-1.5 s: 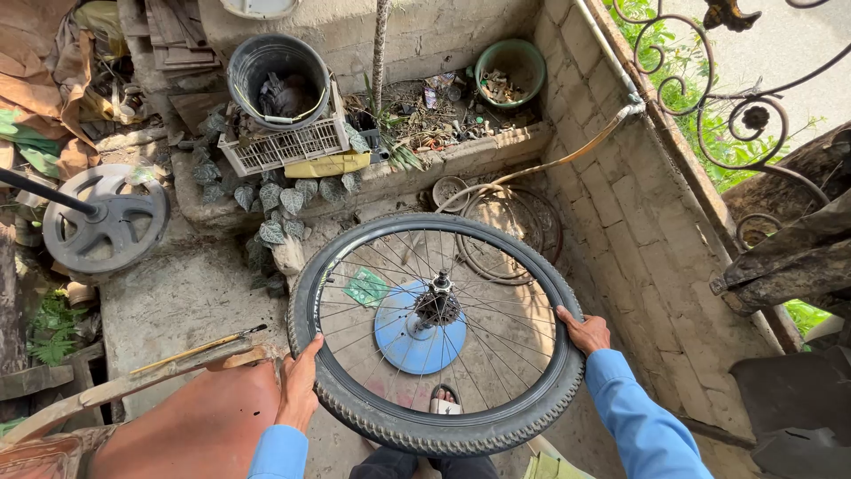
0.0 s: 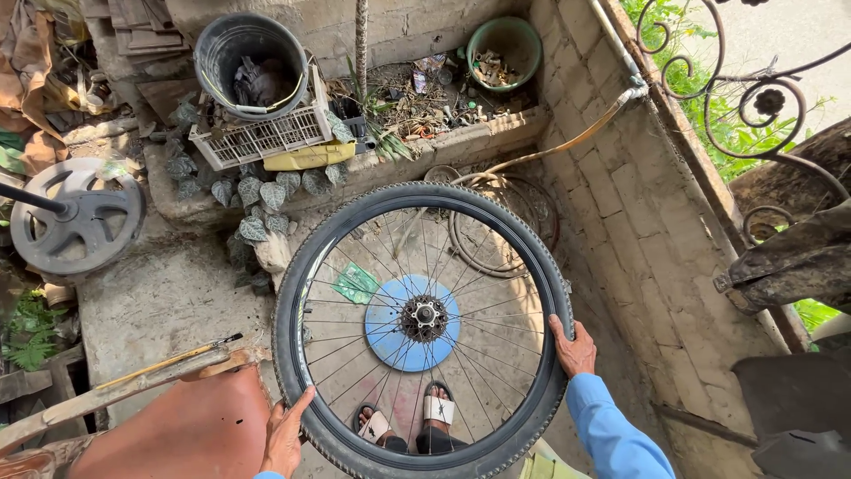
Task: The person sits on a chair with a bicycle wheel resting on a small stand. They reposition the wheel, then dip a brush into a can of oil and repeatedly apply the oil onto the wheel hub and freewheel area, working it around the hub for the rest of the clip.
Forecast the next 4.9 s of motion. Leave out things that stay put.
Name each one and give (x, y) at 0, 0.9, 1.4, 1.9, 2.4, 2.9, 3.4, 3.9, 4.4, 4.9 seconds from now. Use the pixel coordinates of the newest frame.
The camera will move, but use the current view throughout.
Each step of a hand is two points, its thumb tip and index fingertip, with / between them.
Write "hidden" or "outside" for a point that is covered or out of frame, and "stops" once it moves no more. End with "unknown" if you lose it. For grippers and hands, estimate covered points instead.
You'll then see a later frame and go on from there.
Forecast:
bicycle wheel: (423, 326) (412, 334) (410, 330) (413, 319) (415, 337) (429, 363) (427, 410) (429, 408) (434, 405) (438, 412)
left hand: (323, 366)/(308, 374) (319, 379)/(302, 380) (337, 396)/(314, 384) (337, 382)/(319, 381) (340, 395)/(308, 403) outside outside outside/(359, 478) outside outside
right hand: (546, 301)/(559, 314) (539, 314)/(571, 318) (513, 334)/(538, 330) (491, 301)/(510, 305) (510, 312)/(522, 302) (515, 345)/(538, 322) (499, 361)/(519, 320) (506, 381)/(524, 345) (503, 409)/(524, 373) (506, 414)/(532, 370)

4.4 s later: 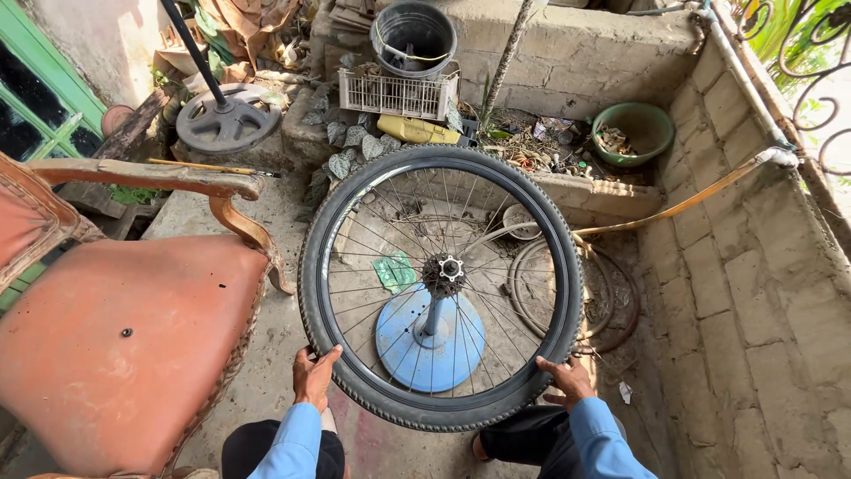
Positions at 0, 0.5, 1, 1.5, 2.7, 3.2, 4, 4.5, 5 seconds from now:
long wooden-handled brush: (213, 168) (213, 168) (213, 168) (213, 168) (213, 168) (213, 168) (335, 301) (433, 382) (497, 393)
left hand: (354, 318)/(312, 318) (366, 339)/(303, 332) (366, 354)/(302, 316) (364, 360)/(326, 328) (334, 297)/(297, 278) (219, 133)/(212, 84) (339, 255)/(334, 252) (450, 351)/(455, 356) (477, 379)/(468, 378)
right hand: (518, 343)/(559, 341) (522, 340)/(573, 333) (526, 354)/(558, 332) (521, 368)/(546, 350) (463, 368)/(474, 349) unknown

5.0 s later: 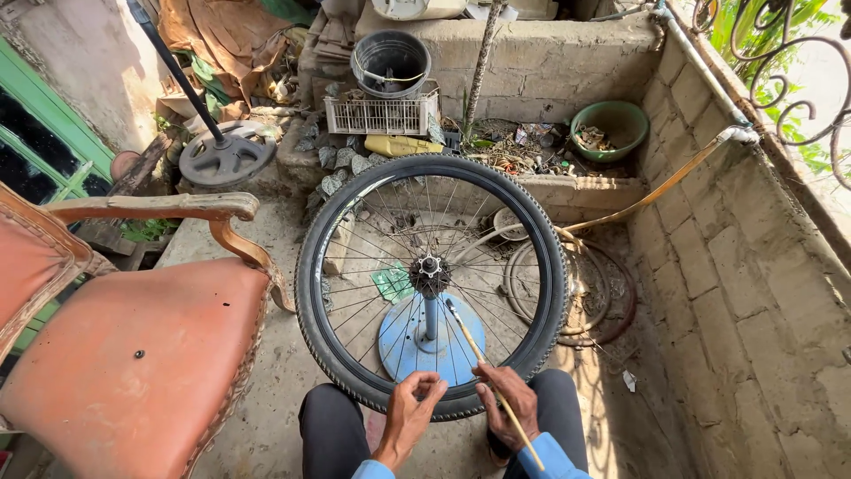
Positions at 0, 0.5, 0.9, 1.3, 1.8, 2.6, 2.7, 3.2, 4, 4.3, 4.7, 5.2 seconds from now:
long wooden-handled brush: (492, 379) (493, 325) (491, 323) (481, 337) (503, 368) (544, 405) (548, 407) (530, 427) (495, 415) (493, 417) (502, 425) (511, 366)
small open can of oil: outside outside outside outside outside (410, 388) (412, 388) (410, 402) (419, 403) (422, 405) (422, 402) (423, 365)
left hand: (461, 356)/(456, 358) (290, 396)/(275, 388) outside outside (20, 420)/outside (440, 379)/(404, 353) (441, 377)/(400, 344) (429, 385)/(396, 349) (439, 387)/(406, 349) (444, 389)/(409, 349) (443, 389)/(410, 352) (440, 339)/(410, 314)
right hand: (466, 360)/(461, 337) (484, 351)/(483, 315) (462, 334)/(462, 302) (452, 341)/(455, 310) (473, 345)/(473, 316) (507, 374)/(506, 355) (507, 377)/(507, 360) (474, 408)/(473, 400) (441, 402)/(443, 394) (437, 401)/(439, 392) (446, 401)/(447, 392) (478, 333)/(475, 317)

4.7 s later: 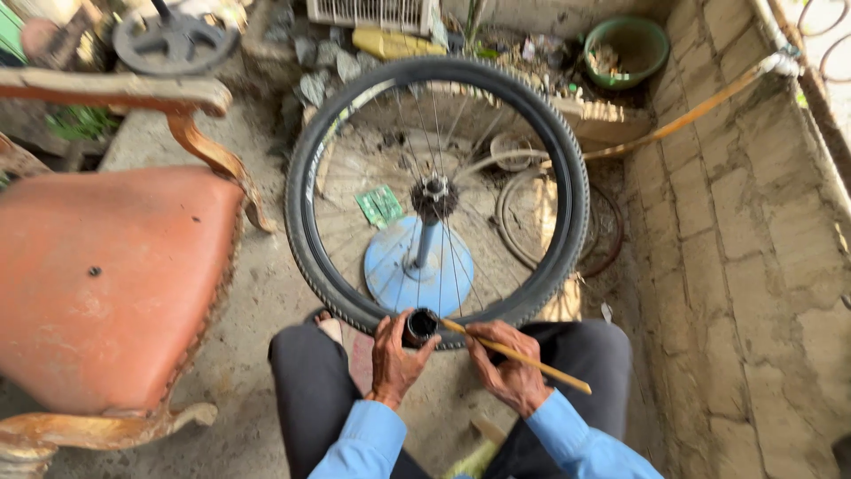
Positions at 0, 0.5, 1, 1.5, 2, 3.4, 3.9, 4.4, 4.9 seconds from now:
long wooden-handled brush: (511, 353) (521, 274) (506, 254) (500, 251) (500, 246) (503, 234) (489, 234) (493, 240) (492, 241)
small open can of oil: (420, 327) (424, 265) (426, 255) (429, 237) stops
left hand: (457, 316)/(420, 274) (450, 261)/(416, 232) (450, 256)/(415, 227) (455, 239)/(421, 209) (456, 234)/(422, 205) (467, 223)/(426, 191) stops
right hand: (462, 328)/(463, 319) (495, 256)/(494, 239) (481, 238)/(480, 221) (473, 232)/(472, 214) (473, 229)/(472, 212) (470, 211)/(469, 200) (458, 213)/(457, 201) stops

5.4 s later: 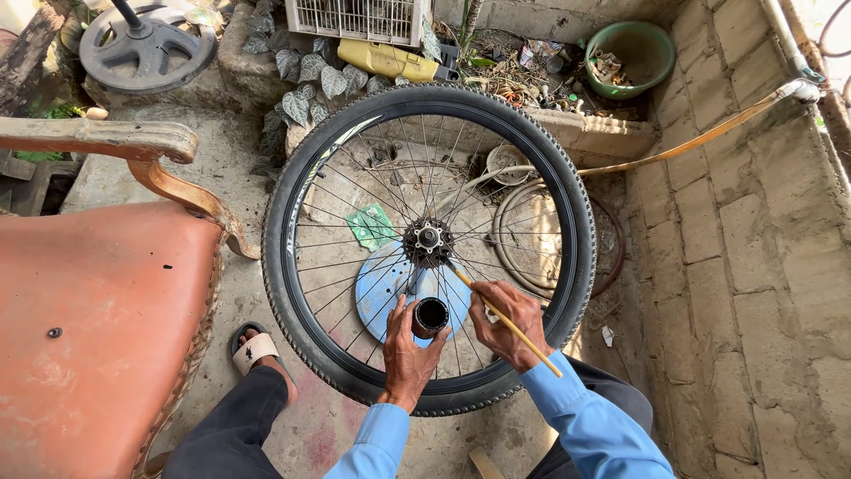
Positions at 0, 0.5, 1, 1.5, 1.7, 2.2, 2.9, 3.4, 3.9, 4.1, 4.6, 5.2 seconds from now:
long wooden-handled brush: (501, 317) (498, 314) (495, 309) (500, 308) (501, 310) (510, 298) (531, 279) (531, 289) (536, 290) (528, 292) (540, 292) (516, 303)
right hand: (467, 289)/(465, 277) (462, 288)/(459, 277) (463, 286)/(460, 277) (465, 281)/(463, 268) (466, 282)/(466, 268) (474, 272)/(468, 258) (484, 262)/(477, 248) (488, 269)/(478, 255) (492, 265)/(487, 253) (491, 265)/(486, 255) (501, 264)/(496, 251) (474, 271)/(474, 259)

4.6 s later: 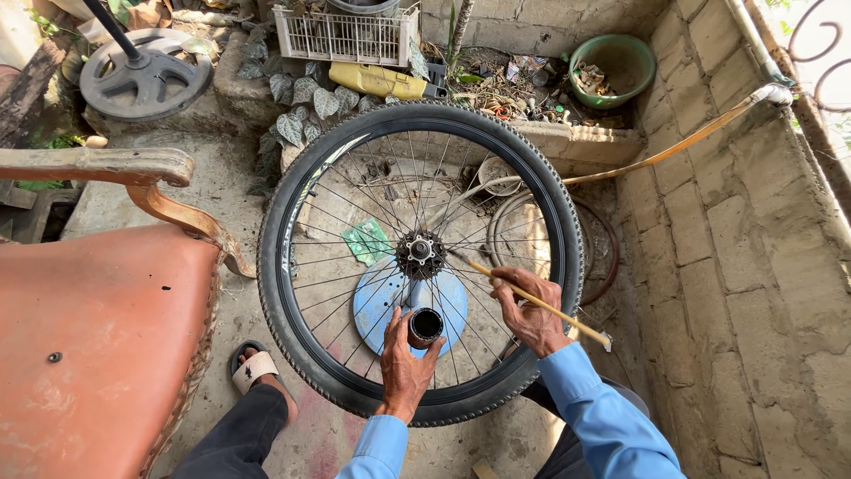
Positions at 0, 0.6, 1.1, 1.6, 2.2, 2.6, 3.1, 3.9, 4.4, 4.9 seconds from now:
long wooden-handled brush: (527, 295) (505, 308) (502, 311) (504, 315) (482, 329) (475, 330) (507, 322) (523, 359) (519, 360) (548, 325)
small open can of oil: (424, 327) (427, 330) (429, 329) (435, 330) stops
left hand: (463, 316)/(416, 277) (466, 319)/(419, 279) (466, 320)/(420, 279) (469, 323)/(426, 281) (472, 322)/(427, 281) (471, 323)/(427, 282) (474, 326)/(428, 287) stops
right hand: (488, 270)/(483, 258) (463, 278)/(462, 267) (463, 285)/(463, 274) (473, 289)/(470, 281) (453, 300)/(448, 288) (449, 302)/(444, 287) (471, 293)/(471, 280) (474, 343)/(470, 333) (470, 344)/(467, 334) (499, 297)/(497, 286)

